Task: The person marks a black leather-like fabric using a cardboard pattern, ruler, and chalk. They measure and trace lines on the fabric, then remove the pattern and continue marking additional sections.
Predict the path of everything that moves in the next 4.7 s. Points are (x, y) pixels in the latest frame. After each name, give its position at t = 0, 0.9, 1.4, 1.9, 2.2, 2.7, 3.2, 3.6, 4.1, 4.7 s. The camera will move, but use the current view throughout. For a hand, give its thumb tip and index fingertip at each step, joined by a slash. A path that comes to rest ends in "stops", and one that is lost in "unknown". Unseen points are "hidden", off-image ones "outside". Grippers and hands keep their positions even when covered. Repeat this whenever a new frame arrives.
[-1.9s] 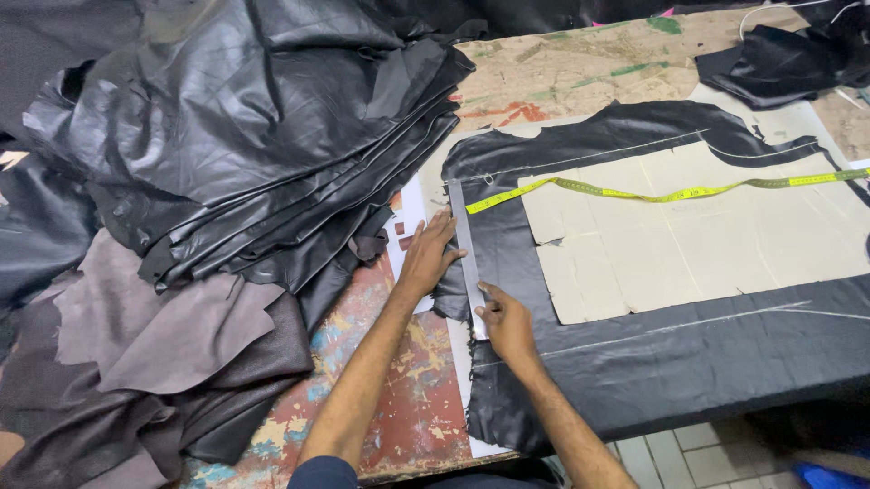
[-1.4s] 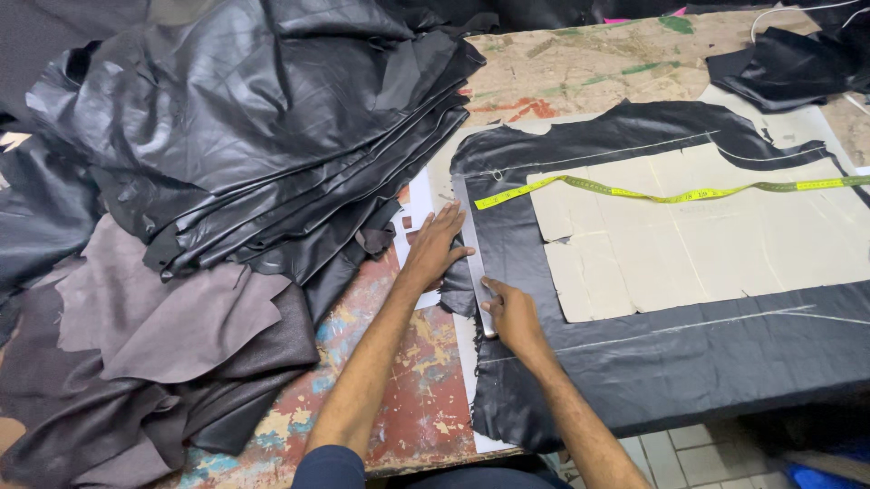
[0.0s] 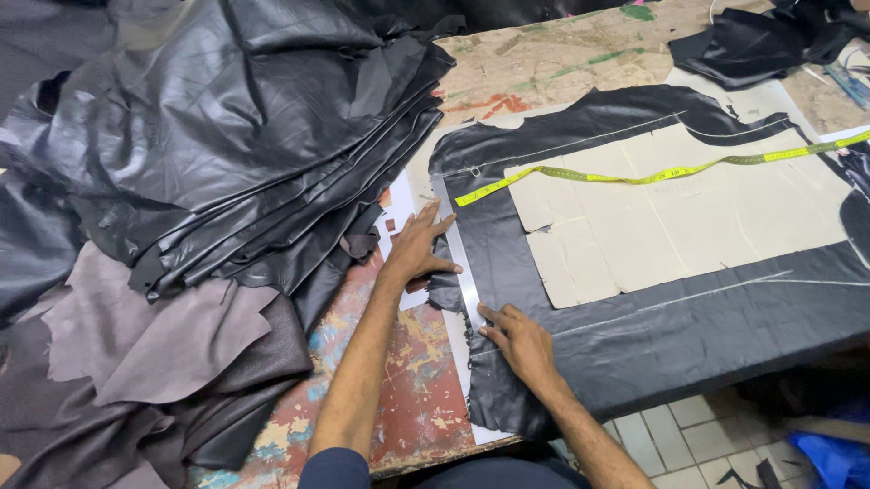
metal ruler: (455, 251) (445, 251) (426, 268) (438, 266) (441, 264) (440, 256) (440, 258) (443, 256) (446, 252) (404, 223)
pale yellow tailor's chalk: hidden outside outside (864, 213) (498, 254) (454, 185) (431, 185) (449, 236) (535, 383) (650, 333)
left hand: (458, 276)/(453, 214) (438, 274)/(438, 205) (422, 294)/(417, 223) (436, 291)/(430, 222) (442, 287)/(438, 218) (446, 283)/(438, 217) (447, 283)/(429, 213) (450, 282)/(429, 211) (463, 274)/(440, 220) (401, 251)/(389, 236)
right hand: (483, 331)/(481, 306) outside outside (847, 214)/outside (505, 259)/(501, 238) (457, 186)/(461, 172) (428, 187)/(429, 168) (448, 239)/(447, 226) (533, 392)/(541, 360) (652, 339)/(652, 315)

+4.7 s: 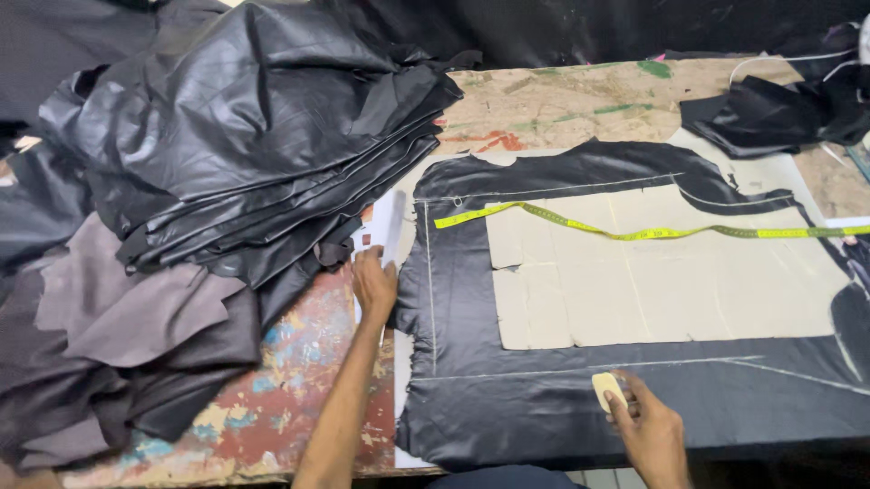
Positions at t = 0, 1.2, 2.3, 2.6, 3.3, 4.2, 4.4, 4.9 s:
metal ruler: (391, 238) (354, 257) stops
pale yellow tailor's chalk: (608, 391) (622, 302) stops
yellow measuring tape: (659, 234) (644, 238) (635, 236) (637, 236) (637, 234) (648, 246) (650, 247) (661, 247)
left hand: (387, 263)/(379, 247) (459, 249)/(456, 223) (461, 252)/(461, 228) (463, 250)/(462, 227) (462, 251)/(462, 227) (465, 356)/(460, 324) stops
right hand: (608, 397)/(615, 373) (510, 232)/(493, 221) (505, 229)/(493, 220) (505, 230)/(494, 221) (504, 230)/(495, 221) (524, 328)/(499, 318) stops

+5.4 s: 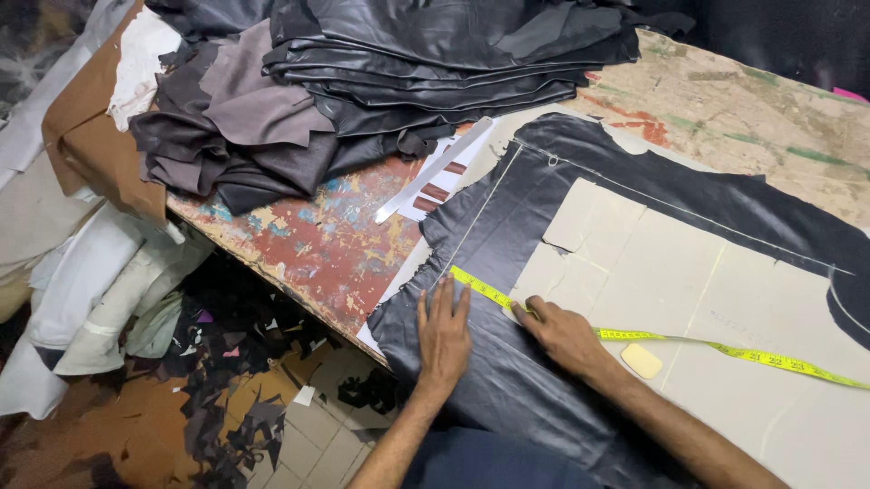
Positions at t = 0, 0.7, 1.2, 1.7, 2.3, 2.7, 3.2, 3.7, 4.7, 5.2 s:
pale yellow tailor's chalk: (642, 360) (642, 360) (657, 399) outside outside outside outside stops
yellow measuring tape: (768, 359) (773, 336) (773, 336) (773, 336) (773, 336) (867, 334) outside outside stops
beige cardboard pattern: (734, 346) (734, 346) (734, 346) (734, 346) (761, 357) (852, 348) outside outside outside outside
chalk-marked black leather piece: (585, 412) (662, 449) (690, 483) outside stops
left hand: (458, 315)/(463, 283) (407, 315)/(377, 283) (425, 311)/(400, 284) (591, 377)/(596, 342) (674, 407)/(712, 396) (760, 369)/(780, 363) outside outside outside (761, 382)/(780, 375)
right hand: (539, 327)/(515, 302) (675, 373)/(677, 345) (631, 391)/(660, 363) (779, 486)/(767, 467) outside outside outside outside outside outside

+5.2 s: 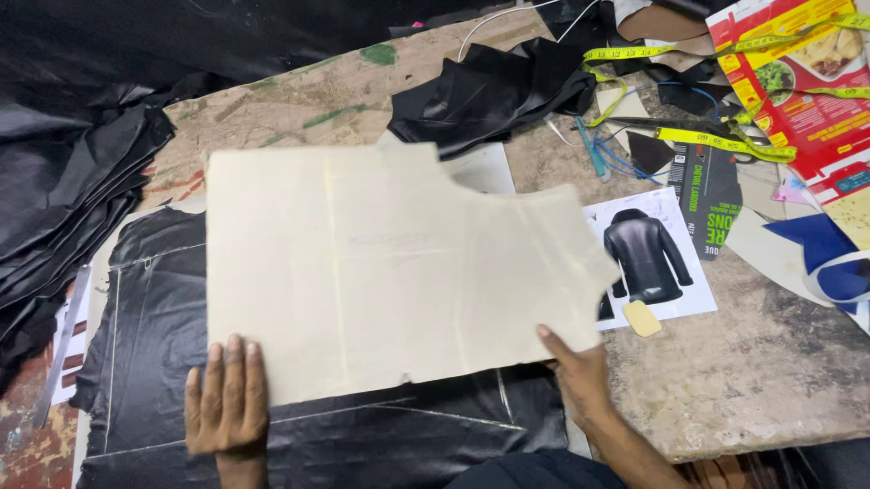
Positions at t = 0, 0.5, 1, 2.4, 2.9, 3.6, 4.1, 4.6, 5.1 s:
beige cardboard pattern: (401, 272) (346, 310) (342, 306) (343, 306) (339, 311) (445, 227) (635, 156) outside outside
teal utility knife: (591, 148) (591, 148) (591, 148) (591, 148) (591, 148) (591, 148) (591, 148) (588, 118) (601, 136)
left hand: (251, 350)/(256, 337) (235, 389)/(241, 361) (235, 385)/(245, 359) (237, 387)/(251, 357) (235, 392)/(248, 358) (258, 373)/(248, 348) (382, 274)/(364, 252) (484, 189)/(477, 185) (482, 185)/(479, 182)
right hand: (543, 332)/(559, 307) (505, 341)/(509, 346) (540, 299)/(519, 288) (539, 301)/(522, 289) (519, 293)/(521, 273) (627, 183)/(637, 164) unknown

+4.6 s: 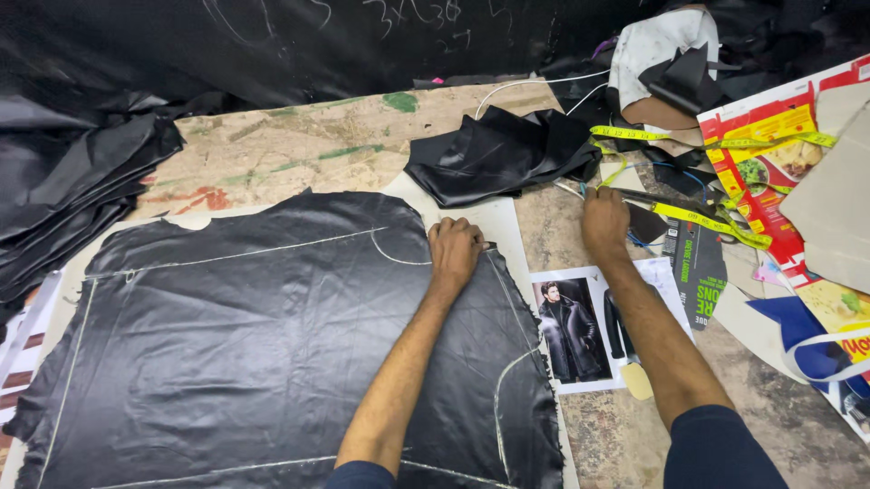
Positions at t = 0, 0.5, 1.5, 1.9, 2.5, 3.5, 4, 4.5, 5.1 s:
teal utility knife: (585, 192) (596, 211) (563, 412) (562, 411) (602, 375) (607, 372) (621, 400) (606, 416) (575, 406)
left hand: (488, 247)/(481, 242) (486, 243)/(484, 239) (490, 241)/(483, 235) (489, 240)/(482, 236) (488, 238)/(481, 232) (481, 233)/(482, 222) (492, 415)/(458, 367) (134, 483)/outside outside
right hand: (591, 202)/(593, 193) (609, 225)/(615, 204) (561, 430)/(563, 395) (554, 430)/(555, 398) (590, 410)/(596, 380) (596, 412)/(601, 380) (599, 410)/(604, 381) (599, 408)/(602, 391) (591, 394)/(596, 384)

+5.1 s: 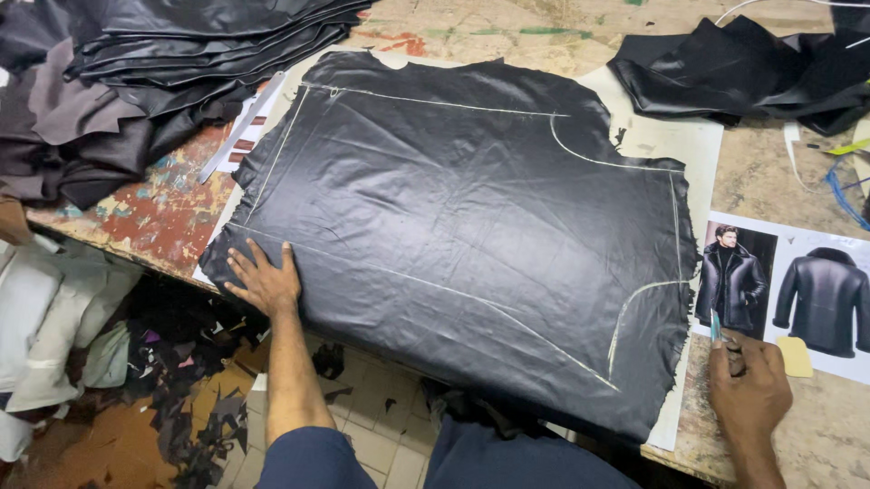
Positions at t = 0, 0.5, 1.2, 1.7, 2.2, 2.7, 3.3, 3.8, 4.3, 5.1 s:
teal utility knife: (716, 330) (715, 328) (712, 328) (717, 335) (709, 361) stops
chalk-marked black leather piece: (455, 224) (455, 224) (455, 224) (455, 224) (455, 224) (455, 224) (455, 224) (455, 224) (468, 221) (474, 233)
left hand: (286, 245)/(246, 240) (285, 246)/(245, 241) (284, 245)/(244, 239) (288, 246)/(247, 242) (611, 368)/(608, 316) (647, 473)/(678, 443) (477, 337)/(487, 328) (482, 333)/(491, 319) (455, 313)/(464, 273) (362, 88)/(357, 55)
right hand: (717, 348)/(728, 342) (718, 346)/(727, 339) (716, 346)/(726, 337) (718, 349)/(729, 339) (559, 354)/(567, 303) (565, 266)/(566, 218) (588, 278)/(584, 232) (560, 255)/(566, 208) (388, 241)/(389, 190) (422, 288)/(413, 245)

